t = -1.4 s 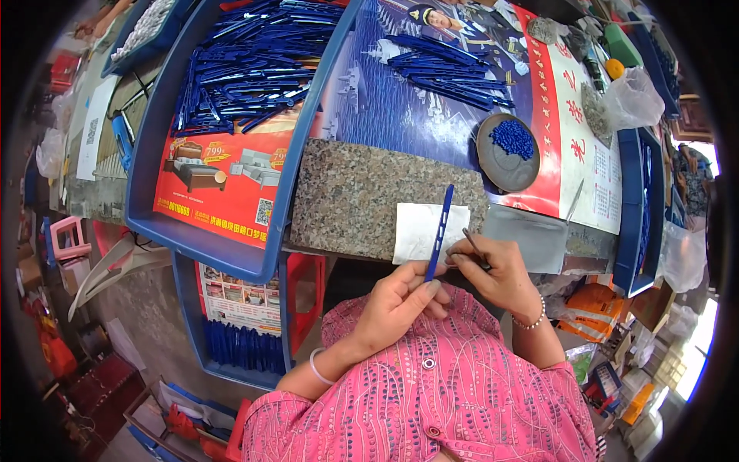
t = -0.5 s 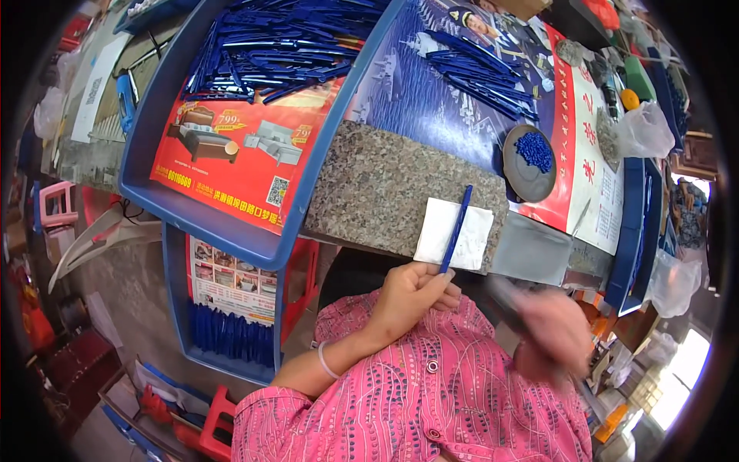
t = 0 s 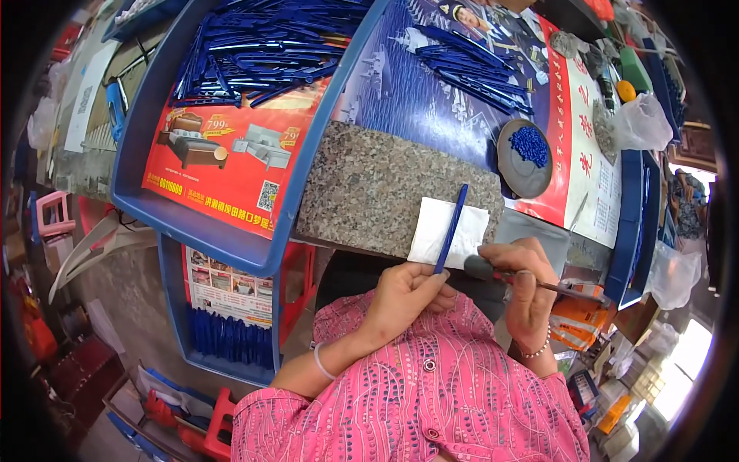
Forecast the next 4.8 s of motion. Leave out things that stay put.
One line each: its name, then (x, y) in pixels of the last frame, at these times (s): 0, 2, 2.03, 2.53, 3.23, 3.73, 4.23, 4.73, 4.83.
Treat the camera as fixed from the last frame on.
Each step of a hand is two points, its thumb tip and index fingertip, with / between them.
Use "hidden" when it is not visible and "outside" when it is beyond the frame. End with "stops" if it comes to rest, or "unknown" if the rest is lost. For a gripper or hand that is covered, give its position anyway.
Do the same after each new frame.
blue pen barrel: (451, 230) (456, 246) (460, 249) (487, 256) (515, 247) (511, 243) (504, 251) (520, 254) (516, 255)
dark-handled screwdriver: (531, 282) (517, 241) (523, 237) (520, 244) (544, 236) (543, 234) (542, 246) (559, 270) (556, 272)
left hand: (443, 274)/(447, 282) (440, 289)/(437, 290) (440, 292)/(434, 290) (455, 305)/(454, 290) (469, 282)/(484, 265) (470, 269)/(484, 253) (465, 270)/(471, 259) (470, 255)/(472, 231) (471, 250)/(481, 234)
right hand: (520, 271)/(494, 263) (515, 249)/(505, 225) (506, 251)/(494, 227) (499, 247)/(484, 248) (526, 238)/(512, 236) (520, 235)/(508, 234) (512, 249)/(507, 244) (523, 262)/(524, 247) (516, 267)/(521, 247)

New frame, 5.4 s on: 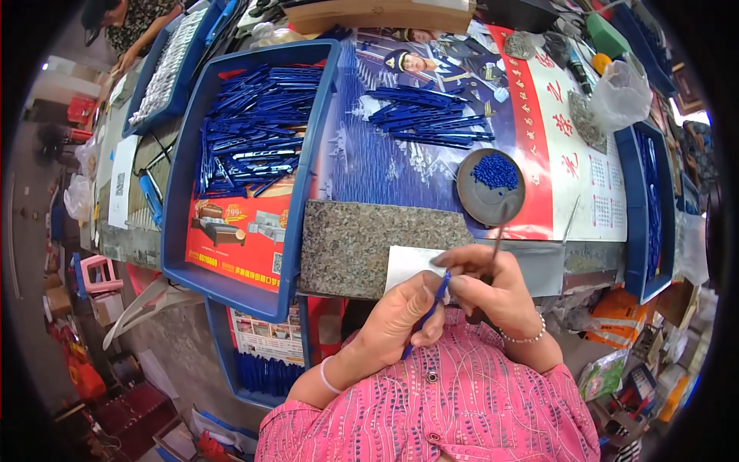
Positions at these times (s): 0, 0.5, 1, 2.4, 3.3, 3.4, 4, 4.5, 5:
blue pen barrel: (427, 314) (418, 309) (414, 311) (422, 311) (438, 309) (438, 310) (434, 315) (437, 303) (437, 299)
dark-handled screwdriver: (492, 262) (476, 258) (463, 270) (486, 260) (492, 263) (490, 265) (486, 262) (483, 266) (510, 260)
left hand: (420, 284)/(448, 293) (415, 289)/(430, 286) (412, 293)/(420, 295) (426, 290)/(444, 291) (445, 305)/(447, 300) (445, 306)/(448, 301) (442, 302)/(446, 301) (445, 305)/(445, 293) (444, 300)/(439, 285)
right hand: (457, 281)/(445, 265) (441, 277)/(430, 258) (430, 291)/(420, 258) (453, 271)/(443, 275) (460, 270)/(452, 278) (460, 270)/(450, 279) (460, 268)/(450, 279) (461, 267)/(452, 277) (487, 261)/(483, 247)

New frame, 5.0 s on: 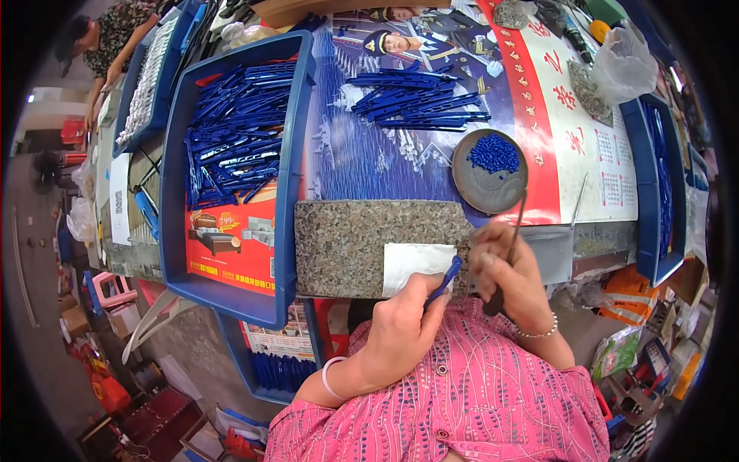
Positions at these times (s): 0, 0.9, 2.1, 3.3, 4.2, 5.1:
blue pen barrel: (433, 297) (423, 293) (420, 280) (422, 281) (420, 281) (414, 284)
dark-handled screwdriver: (509, 253) (528, 151) stops
thin metal pick: (578, 199) (578, 199) (512, 262) (469, 268) (463, 282) (568, 190)
left hand: (441, 298)/(435, 282) (432, 296)/(425, 284) (422, 285)/(421, 274) (422, 284)/(422, 276) (423, 286)/(425, 279) (417, 285)/(422, 276)
right hand: (484, 254)/(480, 237) (581, 197)/(574, 182) (502, 268)/(508, 258) (452, 276)/(457, 270) (447, 282)/(448, 276) (585, 196)/(597, 173)

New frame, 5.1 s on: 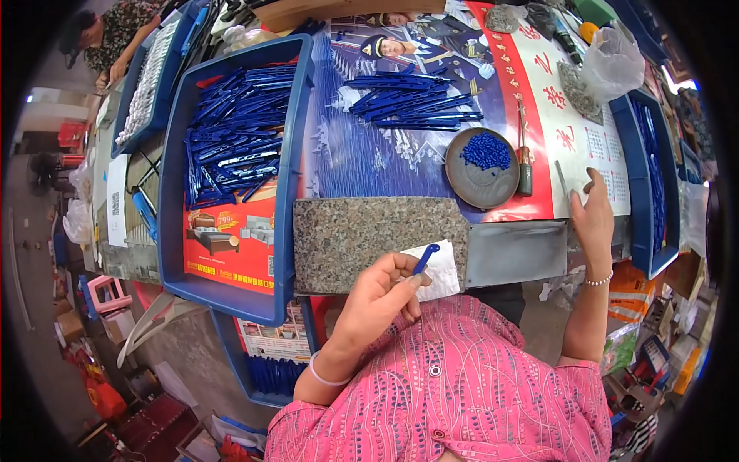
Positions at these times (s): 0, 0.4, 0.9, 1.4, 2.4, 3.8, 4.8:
blue pen barrel: (413, 277) (407, 289) (402, 288) (405, 313) (414, 298) (427, 324) (426, 321)
dark-handled screwdriver: (523, 148) (520, 147) (560, 150) (463, 280) (415, 320) (483, 255) (480, 251)
left hand: (416, 278)/(421, 270) (413, 277)/(420, 267) (397, 286)/(410, 273) (409, 317)/(420, 313) (420, 296)/(426, 309) (438, 301)/(448, 304) (433, 297)/(444, 300)
right hand: (579, 190)/(590, 168) (529, 175)/(533, 152) (556, 167)/(559, 146) (462, 271)/(459, 262) (422, 298)/(421, 287) (455, 275)/(450, 277) (450, 271)/(451, 278)

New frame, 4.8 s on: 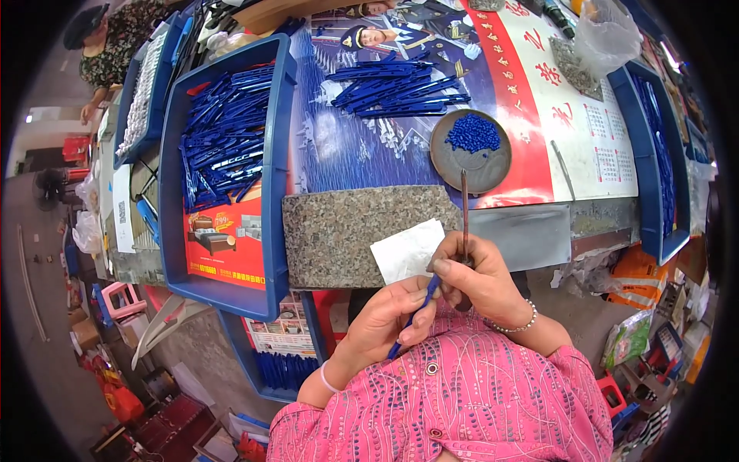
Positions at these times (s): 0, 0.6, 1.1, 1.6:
blue pen barrel: (416, 314) (425, 309) (425, 306) (425, 302)
left hand: (422, 290)/(435, 293) (430, 303)/(437, 297) (427, 304)/(433, 298) (434, 304)/(430, 292)

